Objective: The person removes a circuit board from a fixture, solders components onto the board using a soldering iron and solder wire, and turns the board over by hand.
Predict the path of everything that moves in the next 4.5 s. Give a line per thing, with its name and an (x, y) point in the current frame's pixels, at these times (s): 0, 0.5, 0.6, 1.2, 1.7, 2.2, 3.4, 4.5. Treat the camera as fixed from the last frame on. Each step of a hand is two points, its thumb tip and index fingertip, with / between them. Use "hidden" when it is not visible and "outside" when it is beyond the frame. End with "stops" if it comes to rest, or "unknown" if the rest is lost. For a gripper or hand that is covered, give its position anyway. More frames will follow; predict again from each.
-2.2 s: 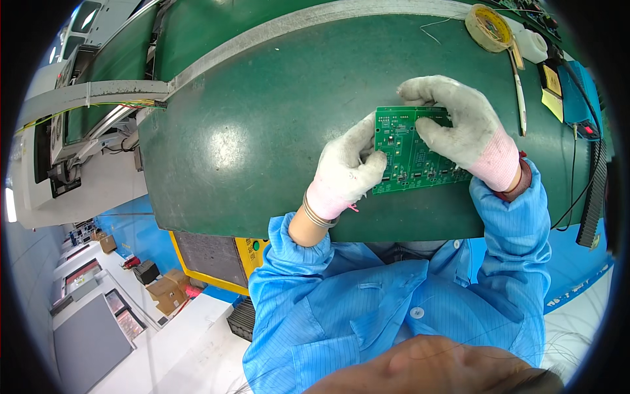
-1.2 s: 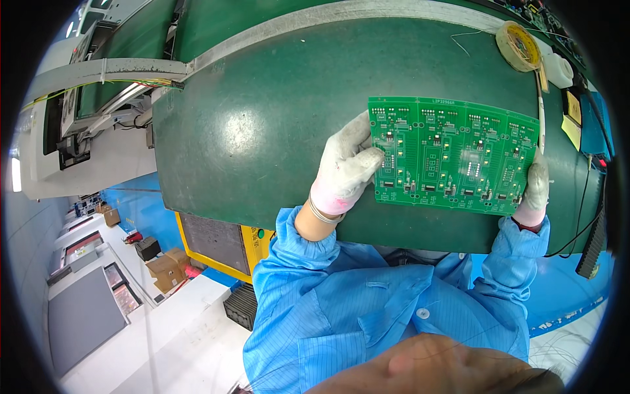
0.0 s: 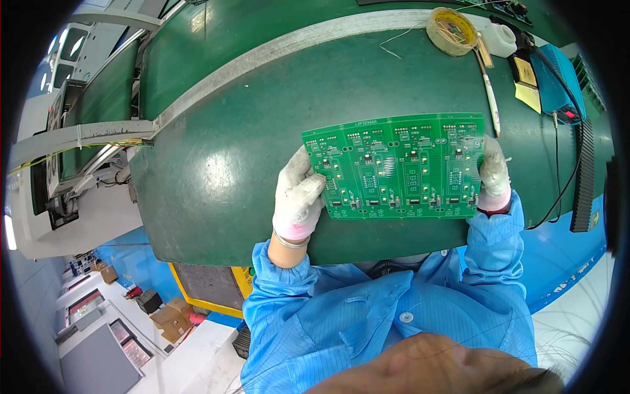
green circuit board panel: (396, 167) (392, 163) (391, 162) (389, 159) (385, 148) (380, 139) (384, 138) (385, 139)
left hand: (323, 183)/(329, 139) (323, 180)/(330, 139) (322, 180)/(331, 138) (321, 176)/(331, 136) (322, 167)/(332, 129) (324, 168)/(328, 132) (330, 165)/(326, 157) (326, 163)/(326, 154)
right hand: (484, 169)/(449, 140) (481, 168)/(440, 139) (481, 167)/(439, 137) (473, 164)/(438, 133) (458, 134)/(436, 118) (456, 134)/(440, 118) (453, 141)/(454, 133) (452, 140)/(452, 131)

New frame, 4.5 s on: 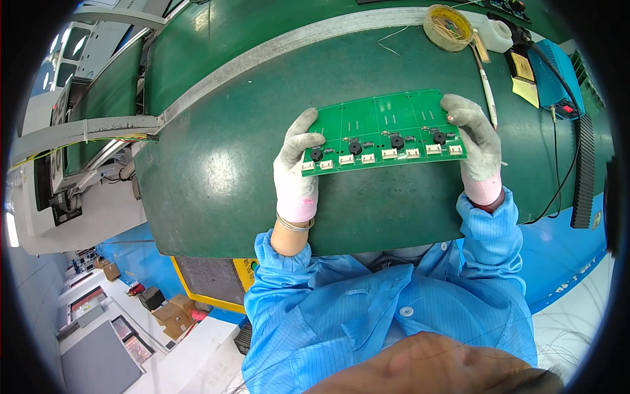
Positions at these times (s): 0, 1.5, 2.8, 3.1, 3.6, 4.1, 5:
green circuit board panel: (384, 132) (383, 158) (410, 193) (414, 192) stops
soldering iron: (542, 58) (542, 58) (542, 58) (545, 60) (563, 121) (486, 180) (427, 204)
length of solder wire: (392, 35) (392, 35) (392, 35) (392, 35) (383, 62) (371, 100) (405, 108)
left hand: (326, 153)/(325, 146) (349, 222)/(330, 176) (379, 188)/(381, 172) (375, 188)/(375, 179) (377, 23)/(379, 12) (363, 175)/(370, 161) (359, 188)/(362, 181)
right hand: (448, 132)/(448, 122) (443, 145)/(439, 133) (565, 91)/(559, 85) (556, 64)/(546, 58) (574, 154)/(572, 135) (476, 231)/(490, 215) (429, 232)/(434, 224)

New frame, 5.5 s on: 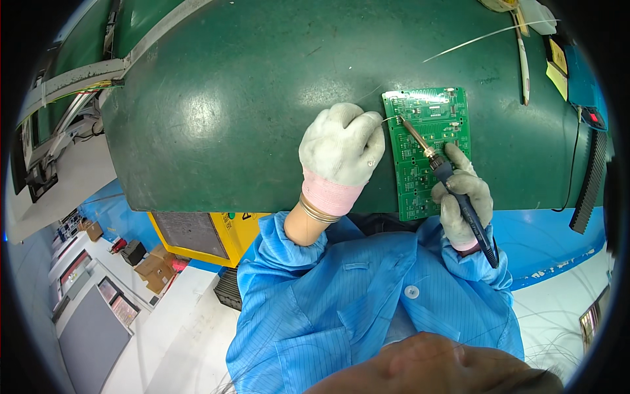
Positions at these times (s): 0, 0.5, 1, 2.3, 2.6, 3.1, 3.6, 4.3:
soldering iron: (442, 168) (443, 168) (446, 175) (450, 169) (459, 172) (462, 171) (465, 177) (466, 179)
length of solder wire: (438, 55) (435, 62) (443, 50) (464, 53) (450, 45) (453, 51) (452, 53) (452, 59)
left hand: (370, 129)/(373, 123) (378, 127)/(381, 122) (383, 128)/(383, 125) (392, 144)/(363, 97) (394, 141)/(378, 88) (404, 138)/(379, 87) (397, 141)/(380, 89) (403, 142)/(382, 93)
right hand: (445, 195)/(451, 186) (439, 195)/(446, 190) (449, 201)/(451, 191) (450, 192)/(452, 184) (463, 197)/(460, 181) (464, 199)/(461, 184) (468, 207)/(465, 188) (460, 204)/(460, 192)

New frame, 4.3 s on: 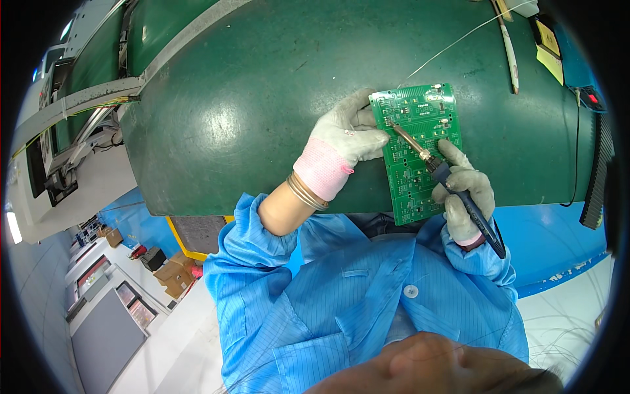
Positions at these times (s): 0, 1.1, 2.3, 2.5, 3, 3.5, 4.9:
green circuit board panel: (417, 153) (418, 153) (368, 159) (368, 159) (363, 155) (367, 184) (456, 182)
length of solder wire: (434, 57) (435, 54) (461, 36) stops
left hand: (387, 143)/(370, 99) (381, 142)/(370, 99) (411, 189)/(451, 157) (406, 186)/(448, 151) (258, 175)/(236, 146) (288, 194)/(307, 182) (410, 240)/(410, 186)
right hand: (446, 200)/(447, 188) (462, 209)/(461, 192) (560, 59)/(551, 37) (478, 149)/(483, 95) (428, 175)/(427, 157) (430, 205)/(433, 193) (503, 212)/(496, 191)

